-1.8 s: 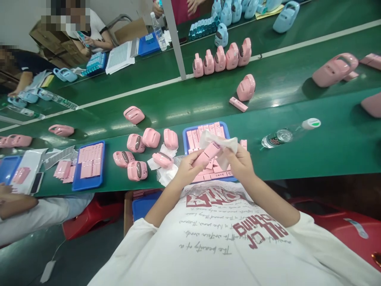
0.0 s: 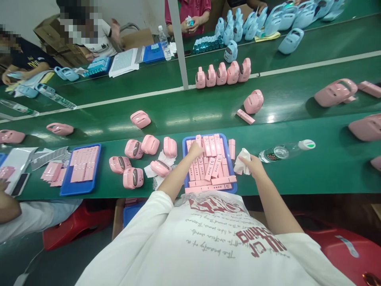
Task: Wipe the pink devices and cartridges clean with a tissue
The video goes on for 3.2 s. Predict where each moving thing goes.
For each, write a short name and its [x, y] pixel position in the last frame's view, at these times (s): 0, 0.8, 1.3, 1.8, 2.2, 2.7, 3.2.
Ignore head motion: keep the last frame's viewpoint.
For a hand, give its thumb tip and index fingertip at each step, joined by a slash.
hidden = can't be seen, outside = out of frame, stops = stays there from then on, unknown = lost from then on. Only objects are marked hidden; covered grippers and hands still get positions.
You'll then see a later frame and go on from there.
white tissue: [242, 162] [232, 158] [242, 169] [232, 168] [228, 167] [201, 170] [200, 181]
bunch of pink cartridges: hidden hidden hidden [176, 185] [183, 186] [200, 181] hidden
left hand: [203, 150]/[200, 143] [213, 171]/[214, 164] [177, 195]/[178, 194] [181, 187]/[177, 188] [176, 182]/[190, 183] [194, 168]/[203, 178] [194, 163]/[212, 180]
right hand: [239, 157]/[240, 157] [234, 155]/[227, 155] [246, 161]/[245, 159] [238, 160]/[236, 157] [233, 163]/[230, 158] [204, 188]/[194, 178] [204, 192]/[198, 181]

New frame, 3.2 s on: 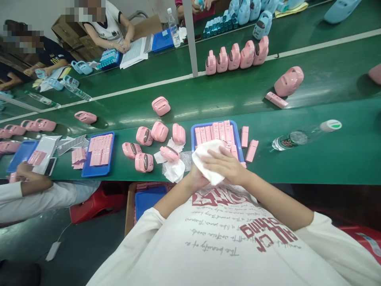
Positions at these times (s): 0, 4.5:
white tissue: [208, 160] [227, 89]
left hand: [203, 143]/[220, 161] [175, 154]/[176, 156]
right hand: [212, 170]/[206, 161] [224, 79]/[226, 82]

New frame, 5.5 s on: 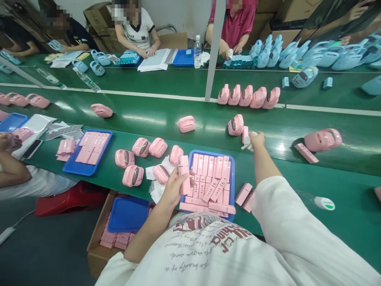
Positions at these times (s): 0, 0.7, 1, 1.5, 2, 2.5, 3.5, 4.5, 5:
white tissue: hidden hidden [191, 240] [234, 196] [241, 180] [234, 180] [240, 184] [231, 202] [245, 195]
pink device with handle: [186, 124] [186, 124] [186, 124] [186, 124] [186, 124] [186, 124] [186, 124] [186, 124] [208, 125]
bunch of pink cartridges: [184, 175] [197, 191] [190, 187] [200, 205] [199, 195] [202, 193] [197, 190] [230, 178] hidden
left hand: [189, 173]/[187, 170] [195, 186]/[202, 175] [166, 179]/[195, 171] [169, 189]/[205, 183] [198, 207]/[202, 185] [195, 180]/[211, 189] [194, 173]/[212, 181] [234, 182]/[232, 177] [205, 124]/[201, 119]

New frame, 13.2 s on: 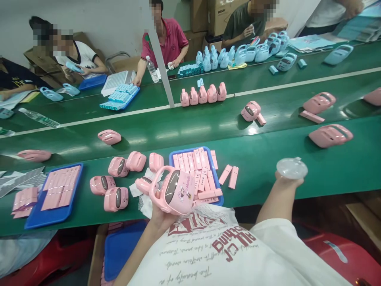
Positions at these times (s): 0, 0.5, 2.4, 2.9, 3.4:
white tissue: hidden [321, 170] [202, 185] [203, 200] [204, 194]
clear plastic bottle: [291, 169] [276, 165] [247, 167] stops
pink device with handle: [171, 191] [174, 188] [193, 189] hidden hidden
left hand: [157, 189]/[176, 179] [161, 186]/[174, 176] [187, 178]/[198, 175] unknown
right hand: [305, 159]/[291, 158] [315, 162]/[309, 155] [200, 191]/[194, 184] [204, 199]/[199, 193] [204, 196]/[198, 190]

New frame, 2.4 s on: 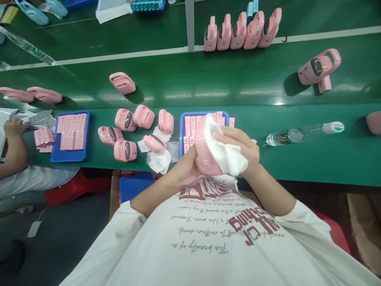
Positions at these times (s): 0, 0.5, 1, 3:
white tissue: [225, 149] [222, 166] [224, 160] [350, 123]
pink device with handle: [207, 153] hidden hidden [196, 146]
right hand: [219, 156]/[218, 147] [222, 165]/[220, 158] [222, 162]/[221, 154] [358, 122]/[348, 119]

